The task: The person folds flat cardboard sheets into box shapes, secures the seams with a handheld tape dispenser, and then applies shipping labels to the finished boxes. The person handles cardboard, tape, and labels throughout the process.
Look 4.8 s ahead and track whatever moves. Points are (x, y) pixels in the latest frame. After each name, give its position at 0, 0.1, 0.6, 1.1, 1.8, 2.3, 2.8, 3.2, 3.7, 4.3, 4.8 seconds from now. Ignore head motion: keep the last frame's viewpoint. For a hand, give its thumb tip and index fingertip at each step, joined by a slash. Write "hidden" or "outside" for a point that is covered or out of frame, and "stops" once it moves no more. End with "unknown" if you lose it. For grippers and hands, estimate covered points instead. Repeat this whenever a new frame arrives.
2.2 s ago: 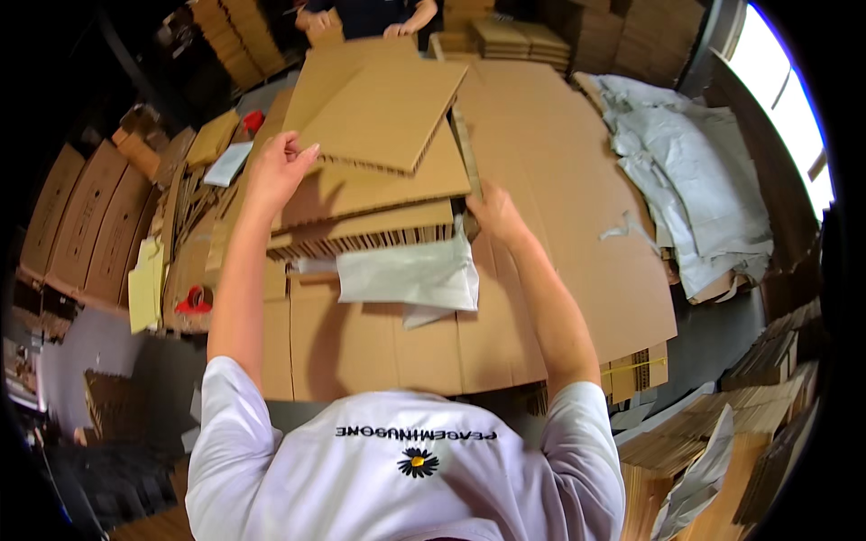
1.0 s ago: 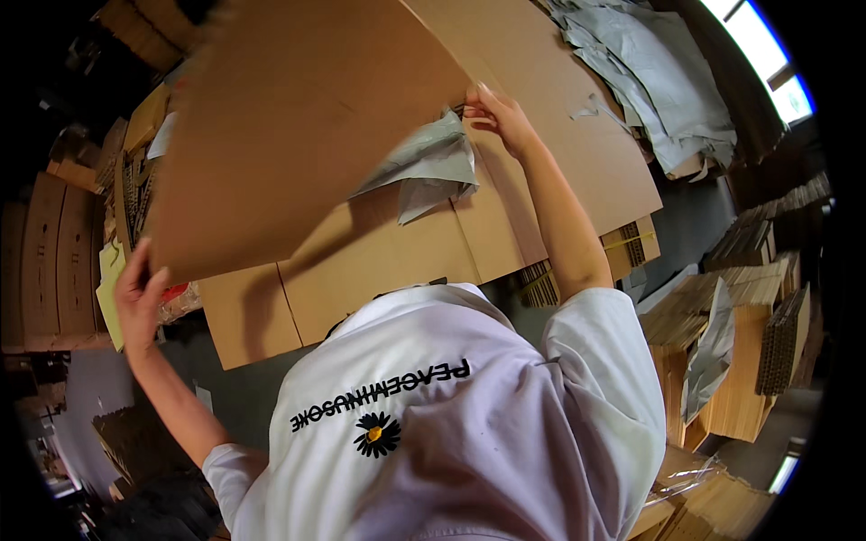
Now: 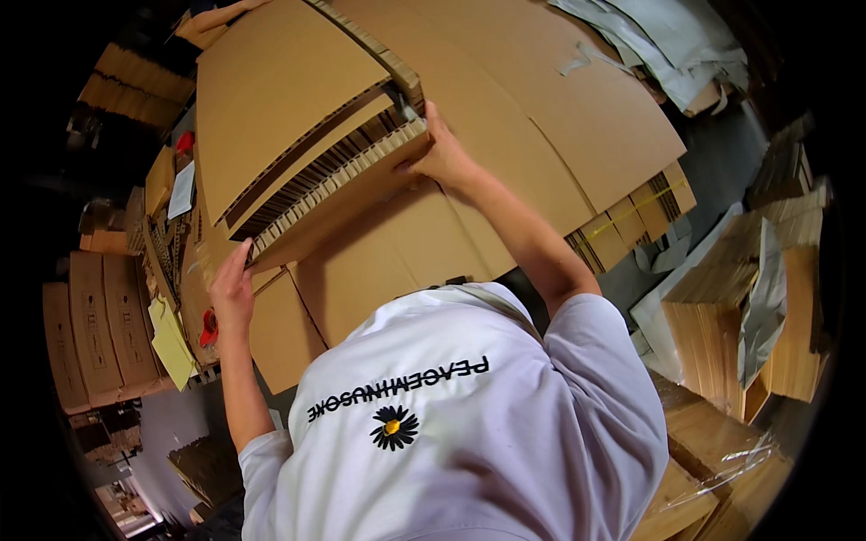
small honeycomb cardboard panel: (341, 197) (336, 194) (319, 200) (315, 192) (309, 196) (321, 205) (308, 208) (304, 201) (315, 212) (316, 212) (282, 221)
large brown cardboard carton: (447, 128) (447, 128) (447, 128) (447, 128) (465, 150) (468, 106) (441, 92) (479, 47) (437, 44) (460, 45) (429, 40)
left hand: (247, 270)/(246, 242) (246, 264)/(243, 232) (403, 132)/(411, 74) (401, 135)/(405, 99) (407, 128)/(410, 99) (417, 127)/(426, 93) (412, 113)/(417, 92) (413, 135)/(407, 107) (423, 119)/(418, 100) (415, 138)/(405, 63) (400, 126)/(392, 79)
right hand: (392, 168)/(425, 101) (393, 170)/(431, 102) (400, 163)/(433, 105) (429, 193)/(433, 188) (520, 251)/(541, 253) (528, 240)/(536, 239) (426, 215)/(436, 212) (431, 192)/(444, 182) (446, 119)/(441, 136) (443, 98)/(412, 119) (438, 66)/(432, 86)

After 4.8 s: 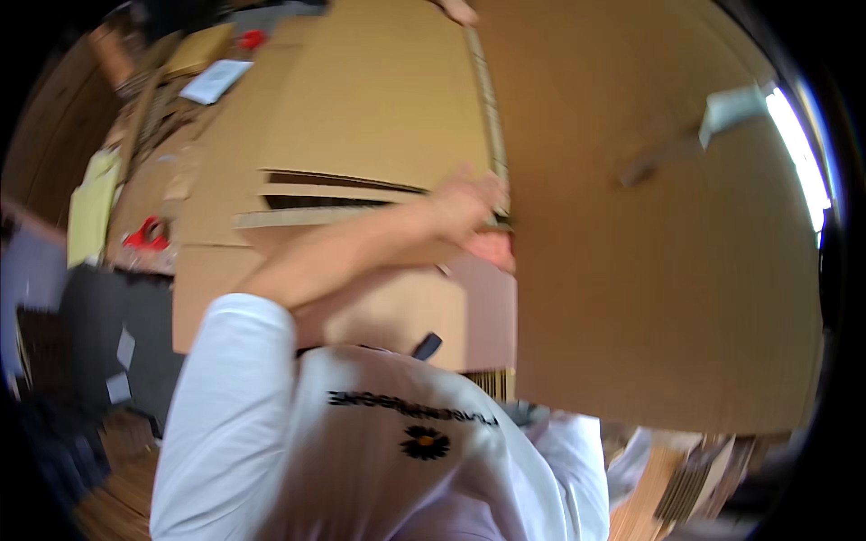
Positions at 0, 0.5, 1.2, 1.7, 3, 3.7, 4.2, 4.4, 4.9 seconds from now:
small honeycomb cardboard panel: (332, 220) (347, 228) (305, 226) (321, 218) hidden hidden hidden hidden hidden
large brown cardboard carton: (548, 196) (532, 179) (528, 154) (540, 152) (330, 169) (300, 163) (352, 172) (355, 146) (276, 101)
torn strip of white paper: (709, 122) (709, 122) (709, 122) (709, 122) (709, 122) (709, 122) (267, 275) (611, 308) hidden
left hand: (485, 238)/(504, 199) (313, 247)/(264, 220) (228, 241)/(164, 220) (325, 234)/(279, 191) (294, 231)/(297, 215) (318, 255)/(302, 222) (307, 253)/(296, 224) (310, 254)/(302, 227) (307, 251)/(286, 203)
right hand: (527, 208)/(504, 212) (536, 225)/(519, 230) (535, 223)/(521, 228) (540, 231)/(528, 236) (441, 222)/(463, 194) (333, 249)/(328, 208) (321, 315)/(314, 301) (626, 281)/(626, 261) (283, 131)/(286, 123)

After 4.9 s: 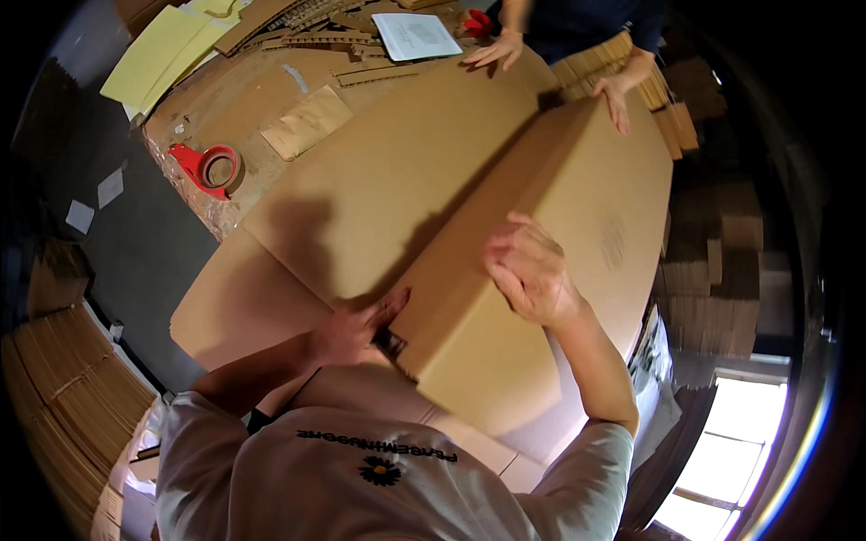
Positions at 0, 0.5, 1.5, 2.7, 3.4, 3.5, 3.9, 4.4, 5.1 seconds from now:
large brown cardboard carton: (521, 250) (502, 234) (551, 284) (461, 258) (517, 304) (525, 324) (547, 313) (510, 366) (471, 375)
red tape dispenser: (208, 169) (208, 169) hidden (213, 147) (669, 203) (641, 265) (631, 298) (624, 316) (624, 316)
left hand: (386, 350)/(402, 294) (268, 256)/(249, 229) (360, 193)/(367, 185) (524, 257)/(507, 243) (521, 253)/(510, 213) (524, 254)/(523, 216) (550, 284)/(554, 225) (417, 262)/(432, 249) (422, 373)/(425, 345)
right hand: (485, 271)/(495, 261) (471, 266)/(495, 265) (494, 164)/(491, 172) (232, 167)/(231, 153) (620, 189)/(624, 186) (618, 248)/(627, 236) (644, 309)/(662, 288) (578, 433)/(562, 427) (577, 432)/(565, 429)

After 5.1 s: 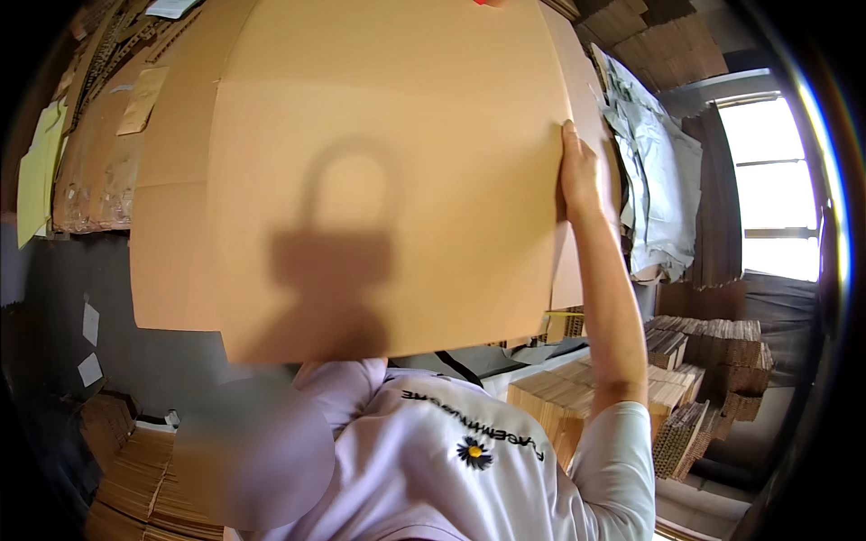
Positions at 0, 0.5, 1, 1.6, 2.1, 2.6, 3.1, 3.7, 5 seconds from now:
large brown cardboard carton: (392, 135) (386, 81) (397, 74) (385, 123) (378, 94) (378, 85) (417, 62) (421, 49) (357, 87)
left hand: (344, 169)/(331, 146) (302, 235)/(294, 230) (372, 166)/(378, 164) (372, 190)/(371, 186) (370, 194)/(377, 191) (355, 194)/(366, 191) (350, 184)/(359, 180) (366, 183)/(381, 174) (376, 188)/(388, 185)
right hand: (567, 124)/(562, 142) (449, 129)/(483, 95) (293, 3)/(327, 11) (379, 242)/(382, 237) (459, 212)/(472, 208) (465, 210)/(465, 209) (456, 190)/(456, 185) (415, 269)/(450, 274) (408, 320)/(401, 317)

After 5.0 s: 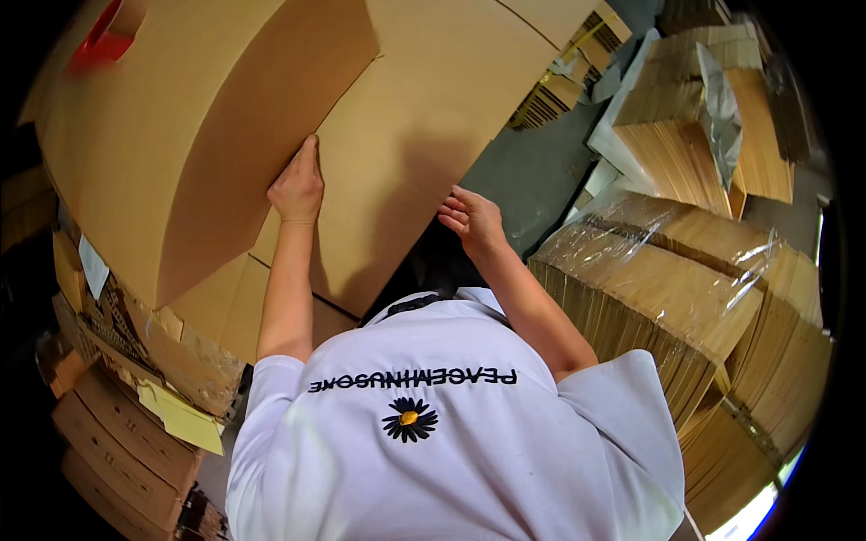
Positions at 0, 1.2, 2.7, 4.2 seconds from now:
large brown cardboard carton: (203, 142) (164, 54) (188, 113) (196, 86)
red tape dispenser: (108, 34) (109, 23) (356, 130) (369, 166)
left hand: (311, 147)/(313, 135) (287, 42)/(259, 13) (250, 239)/(218, 210) (306, 212)/(327, 198)
right hand: (454, 189)/(448, 190) (92, 55)/(97, 41) (362, 184)/(306, 117) (429, 163)/(335, 168)

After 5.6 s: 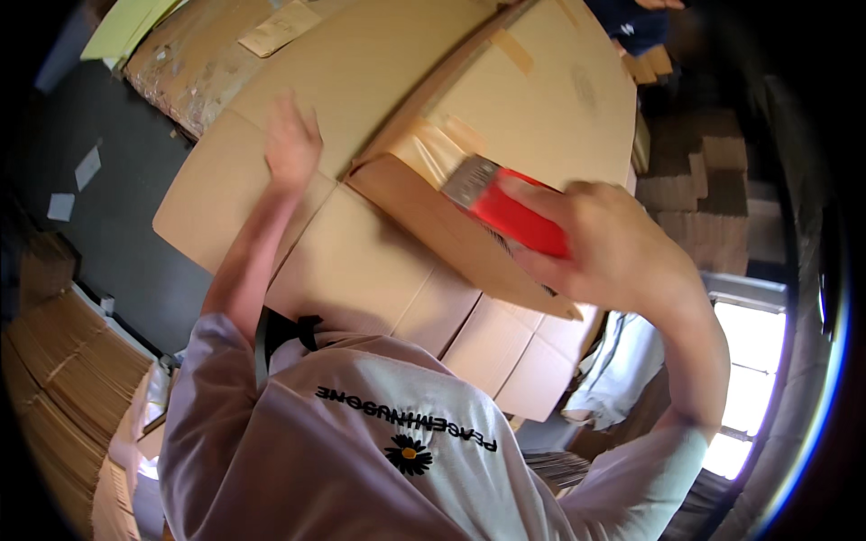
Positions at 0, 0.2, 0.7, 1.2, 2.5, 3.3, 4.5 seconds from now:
red tape dispenser: (511, 211) (507, 217) (583, 334) (504, 317) (483, 385) (496, 405) (217, 52)
left hand: (319, 113)/(308, 84) (485, 124)/(506, 68) (463, 146)/(473, 104) (523, 305)/(559, 288) (465, 267)/(479, 260) (430, 277)/(458, 282) (268, 258)/(265, 264)
right hand: (538, 251)/(522, 187) (533, 263)/(525, 220) (583, 359)/(589, 327) (507, 340)/(506, 311) (469, 389)/(493, 386) (481, 409)/(505, 409) (206, 72)/(209, 61)

